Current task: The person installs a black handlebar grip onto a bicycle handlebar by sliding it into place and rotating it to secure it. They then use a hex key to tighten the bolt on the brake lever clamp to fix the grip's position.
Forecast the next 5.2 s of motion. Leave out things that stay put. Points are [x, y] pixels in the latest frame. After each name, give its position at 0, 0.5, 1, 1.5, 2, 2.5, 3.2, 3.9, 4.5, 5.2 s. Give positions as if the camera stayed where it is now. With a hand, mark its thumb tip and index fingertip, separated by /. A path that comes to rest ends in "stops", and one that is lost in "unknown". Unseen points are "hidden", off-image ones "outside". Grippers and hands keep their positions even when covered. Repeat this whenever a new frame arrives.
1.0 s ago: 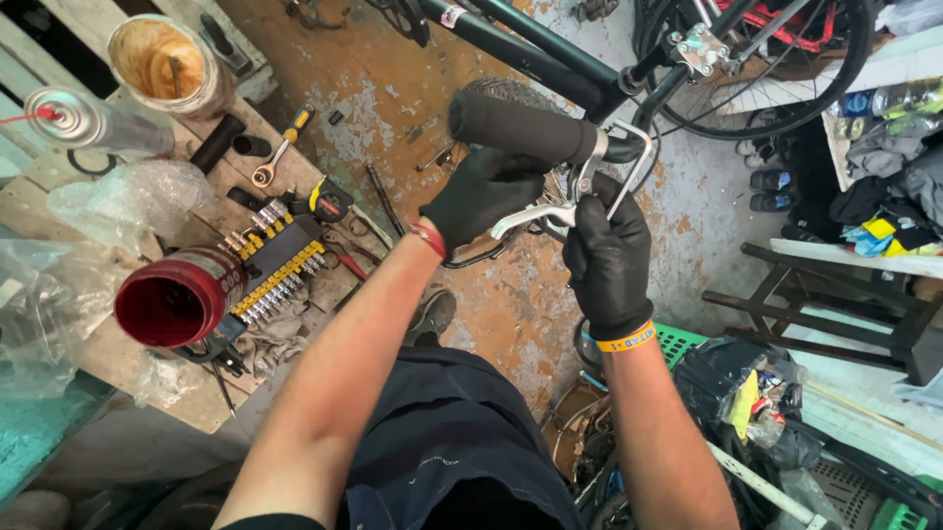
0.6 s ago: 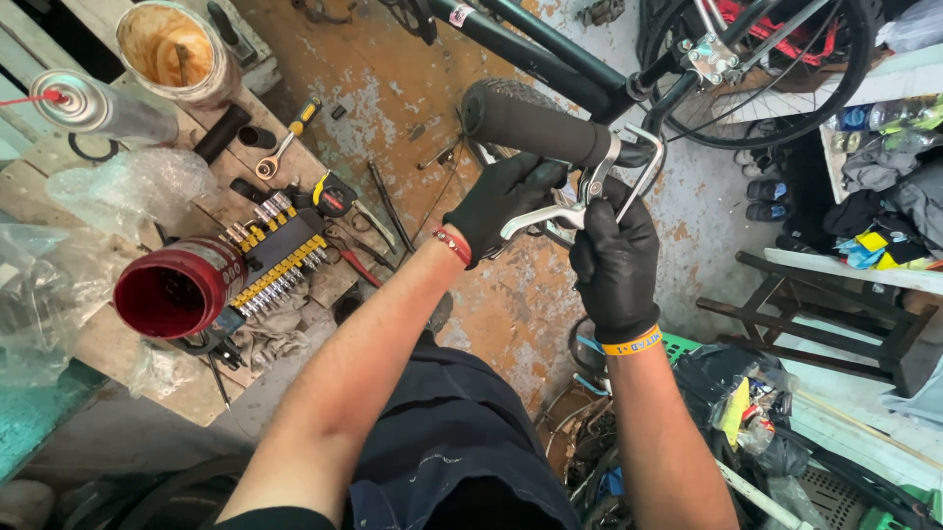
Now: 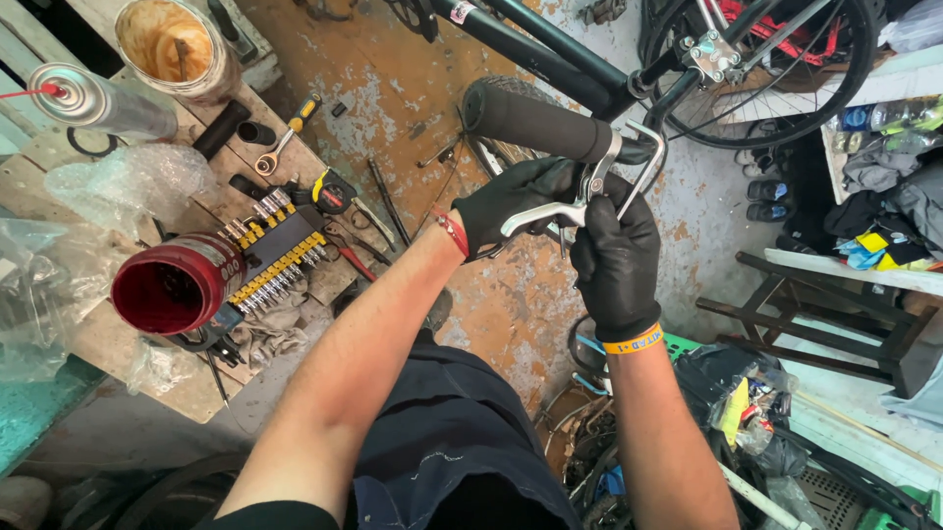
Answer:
large silver hex key: [644, 175] [644, 175] [641, 172] [643, 174] [653, 172] [653, 169] [651, 170] [651, 172] [652, 170] [670, 204]
small thin hex key: hidden hidden hidden hidden [523, 245] [511, 240] [500, 218] [520, 202] [558, 169] [466, 219]
left hand: [569, 168]/[589, 184] [584, 150]/[596, 149] [603, 143]/[597, 144] [581, 146]/[590, 138] [570, 163]/[587, 171] [575, 148]/[585, 158] [568, 156]/[572, 156] [541, 173]/[553, 154] [555, 157]/[576, 155] [492, 240]/[497, 255]
right hand: [596, 196]/[587, 176] [597, 201]/[588, 185] [595, 199]/[588, 181] [597, 204]/[589, 188] [603, 200]/[593, 181] [602, 198]/[592, 177] [599, 197]/[590, 181] [598, 201]/[590, 185] [599, 199]/[586, 180] [610, 245]/[630, 190]

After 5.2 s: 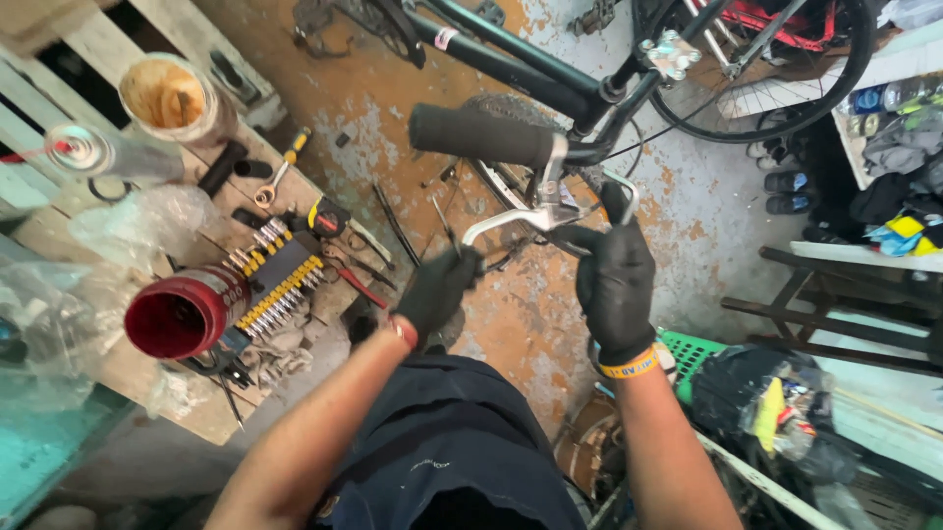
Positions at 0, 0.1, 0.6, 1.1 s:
large silver hex key: [631, 202] [661, 218] [726, 323] [850, 396]
small thin hex key: [448, 233] [463, 268] [686, 349] [817, 420]
left hand: [474, 251]/[482, 265] [481, 287]/[485, 290] [697, 372]/[693, 356] [840, 439]/[804, 430]
right hand: [578, 246]/[591, 191] [662, 242]/[630, 210] [726, 357]/[708, 330] [844, 414]/[825, 413]

